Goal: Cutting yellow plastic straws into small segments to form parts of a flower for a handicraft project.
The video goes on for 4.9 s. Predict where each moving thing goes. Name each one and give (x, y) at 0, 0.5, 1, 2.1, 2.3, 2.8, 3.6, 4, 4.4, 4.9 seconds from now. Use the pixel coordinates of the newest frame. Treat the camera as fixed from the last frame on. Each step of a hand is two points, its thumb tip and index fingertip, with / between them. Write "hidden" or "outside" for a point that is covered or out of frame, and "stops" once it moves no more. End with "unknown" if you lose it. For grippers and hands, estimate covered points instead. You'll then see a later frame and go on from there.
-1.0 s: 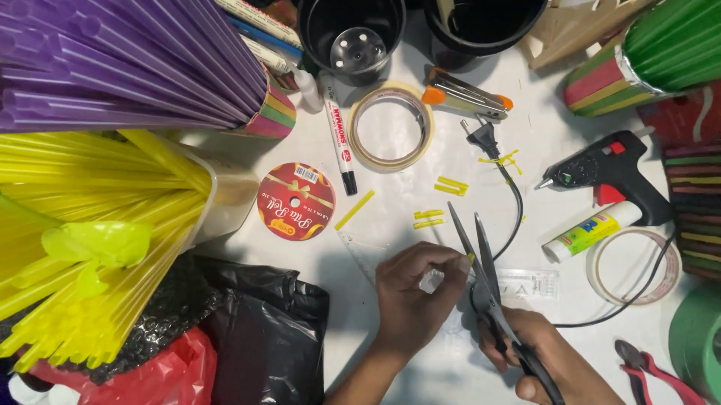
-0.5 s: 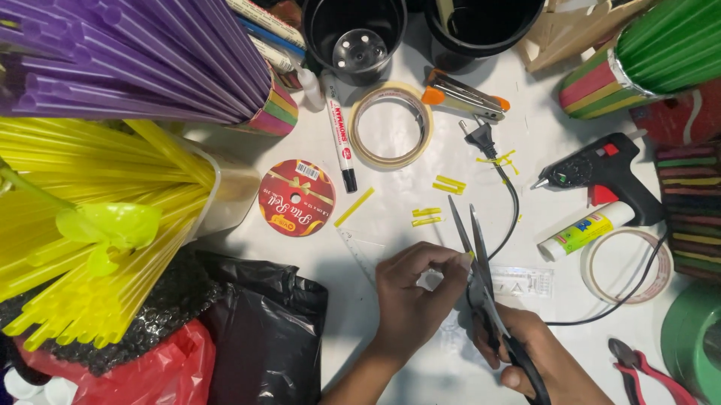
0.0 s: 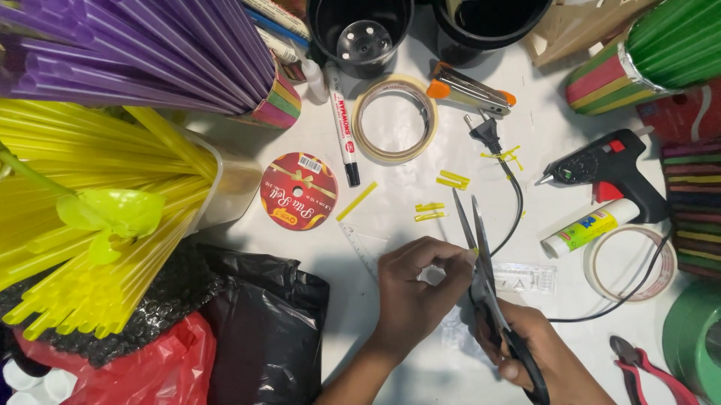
black-handled scissors: (487, 288) (485, 288) (558, 344) (587, 356) (585, 352) (584, 279) (589, 302) (598, 308) (606, 279) (543, 270)
short yellow straw segment: (451, 183) (451, 183) (451, 183) hidden hidden (494, 261) (491, 267) (492, 274) (496, 267) (455, 248)
left hand: (461, 261)/(467, 266) (465, 255)/(461, 266) (415, 211)/(417, 213) (447, 170)/(439, 194) (436, 175)/(442, 193) (482, 262)/(490, 255) (492, 279)/(495, 268) (489, 277)/(493, 274) (490, 271)/(498, 273) (456, 258)/(460, 256)
right hand: (509, 363)/(496, 350) (486, 343)/(494, 347) (532, 399)/(543, 347) (539, 370)/(542, 349) (552, 344)/(541, 346) (488, 270)/(525, 264) (494, 268)/(530, 270) (487, 271)/(523, 273) (493, 266)/(525, 267) (508, 311)/(511, 294)

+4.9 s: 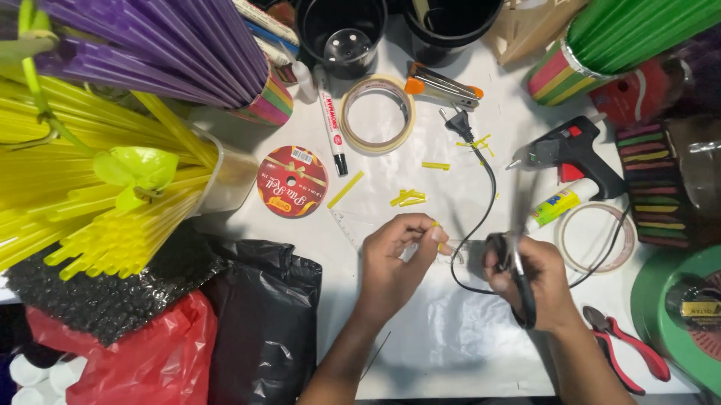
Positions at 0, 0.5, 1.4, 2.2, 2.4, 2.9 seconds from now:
black-handled scissors: (515, 242) (482, 282) (476, 277) (522, 295) (514, 297) (512, 295)
short yellow straw segment: (435, 225) (447, 255) (448, 261) (409, 198) (408, 184) hidden
left hand: (435, 232)/(439, 230) (447, 245)/(444, 255) (449, 248)/(448, 260) (403, 209)/(406, 198) (407, 201)/(408, 197) (430, 175)/(437, 167)
right hand: (484, 280)/(489, 268) (489, 334)/(500, 331) (476, 324)/(484, 326) (517, 345)/(489, 315) stops

